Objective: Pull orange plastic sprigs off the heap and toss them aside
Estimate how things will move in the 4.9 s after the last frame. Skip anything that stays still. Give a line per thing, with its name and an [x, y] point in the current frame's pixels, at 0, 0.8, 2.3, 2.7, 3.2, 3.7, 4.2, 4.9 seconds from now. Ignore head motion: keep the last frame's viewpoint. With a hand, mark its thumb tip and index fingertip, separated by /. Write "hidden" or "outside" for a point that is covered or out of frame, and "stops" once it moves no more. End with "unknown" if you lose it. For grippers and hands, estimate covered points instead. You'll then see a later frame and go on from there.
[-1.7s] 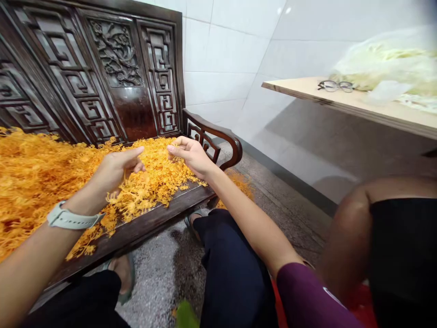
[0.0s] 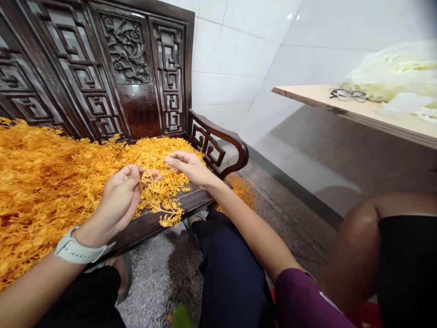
orange plastic branching sprig: [156, 193] [163, 181] [125, 215] [134, 194] [143, 190] [144, 207] [114, 199] [133, 203]
left hand: [143, 166]/[145, 171] [150, 157]/[146, 164] unknown
right hand: [165, 159]/[167, 164] [174, 156]/[173, 164] [124, 201]/[111, 200] [156, 164]/[157, 169] [165, 160]/[169, 165] [155, 229]/[148, 246] outside [156, 167]/[155, 168]

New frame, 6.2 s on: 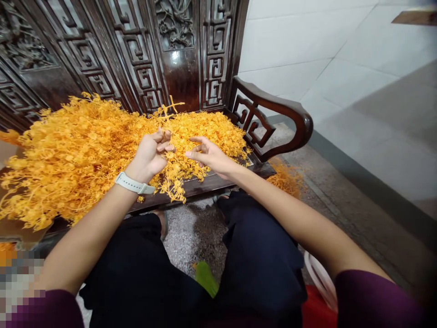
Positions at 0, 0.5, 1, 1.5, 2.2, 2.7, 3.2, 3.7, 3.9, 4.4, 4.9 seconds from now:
orange plastic branching sprig: [171, 157] [176, 161] [151, 152] [162, 151] [183, 173] [181, 145] [183, 127] [175, 126] [169, 127] [153, 141] [169, 136]
left hand: [170, 136]/[163, 131] [166, 133]/[162, 132] [144, 133]/[134, 126] [153, 130]/[151, 127] [200, 157]/[197, 152] [188, 139]/[184, 134] [194, 129]/[184, 120] [180, 128]/[171, 124] [171, 126]/[163, 121] [149, 127]/[146, 127] [168, 117]/[171, 120]
right hand: [185, 156]/[188, 142] [190, 154]/[194, 155] outside/[232, 283] [187, 145]/[192, 147] [225, 104]/[228, 125] [199, 136]/[203, 140] [188, 151]/[185, 155] [181, 162]/[194, 169] [177, 187]/[187, 193] [211, 110]/[190, 127] [183, 138]/[187, 133]

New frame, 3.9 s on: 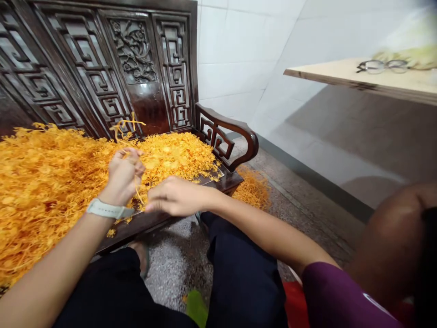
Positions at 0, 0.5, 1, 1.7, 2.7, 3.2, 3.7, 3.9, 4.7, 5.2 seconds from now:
orange plastic branching sprig: [133, 155] [120, 169] [135, 163] [133, 167] [116, 163] [118, 170] [94, 170] [85, 170] [132, 134] [123, 133]
left hand: [138, 152]/[129, 149] [115, 155]/[112, 155] [133, 146]/[135, 148] [129, 150]/[127, 150] [102, 145]/[99, 147] [107, 155]/[102, 153] unknown
right hand: [143, 214]/[155, 218] [170, 139]/[153, 154] [148, 164]/[154, 159] [152, 189]/[150, 200] [148, 145]/[147, 150] [134, 177]/[148, 184] [112, 230]/[117, 240] [149, 252]/[147, 254] [159, 146]/[160, 156] [133, 213]/[123, 230]

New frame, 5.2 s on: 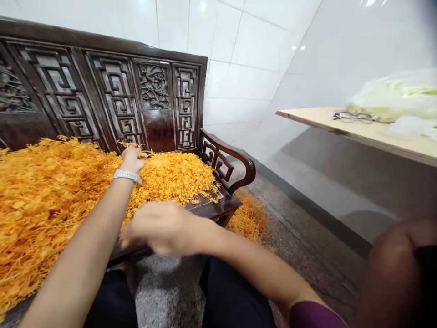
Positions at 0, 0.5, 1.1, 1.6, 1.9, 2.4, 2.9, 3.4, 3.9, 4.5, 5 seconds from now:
orange plastic branching sprig: [137, 150] [135, 132] [163, 131] [154, 121] [148, 111] [146, 118] [116, 127] [109, 116] [170, 132] [263, 177] hidden
left hand: [142, 148]/[136, 145] [131, 132]/[127, 131] [160, 130]/[160, 134] [151, 120]/[155, 124] [140, 109]/[147, 116] [146, 117]/[146, 125] [101, 119]/[106, 121] [90, 107]/[95, 110] [162, 114]/[166, 123] unknown
right hand: [147, 224]/[137, 240] [169, 150]/[167, 152] [164, 162]/[169, 165] [157, 175]/[162, 176] [149, 177]/[158, 181] [146, 189]/[156, 191] unknown

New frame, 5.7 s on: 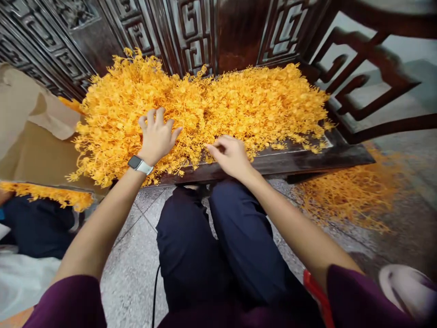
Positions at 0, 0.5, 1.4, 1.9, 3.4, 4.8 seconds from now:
orange plastic sprig with florets: hidden hidden [164, 125] [158, 133] hidden [234, 10]
left hand: [183, 131]/[177, 126] [170, 106]/[168, 110] [163, 133]/[160, 136] [144, 131]/[133, 131] unknown
right hand: [208, 147]/[212, 155] [190, 159]/[185, 147] [175, 121]/[180, 109] unknown

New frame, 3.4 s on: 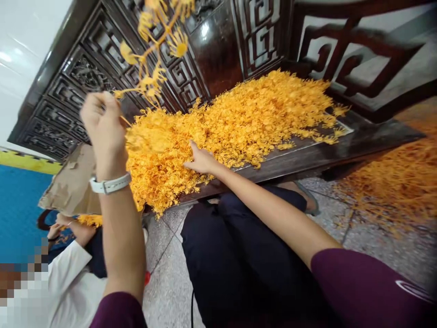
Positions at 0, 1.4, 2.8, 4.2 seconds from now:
orange plastic sprig with florets: hidden [201, 69] [205, 125] [225, 114]
right hand: [186, 163]/[189, 142] [246, 187]/[244, 183] [215, 156]/[231, 176] [239, 123]/[249, 129]

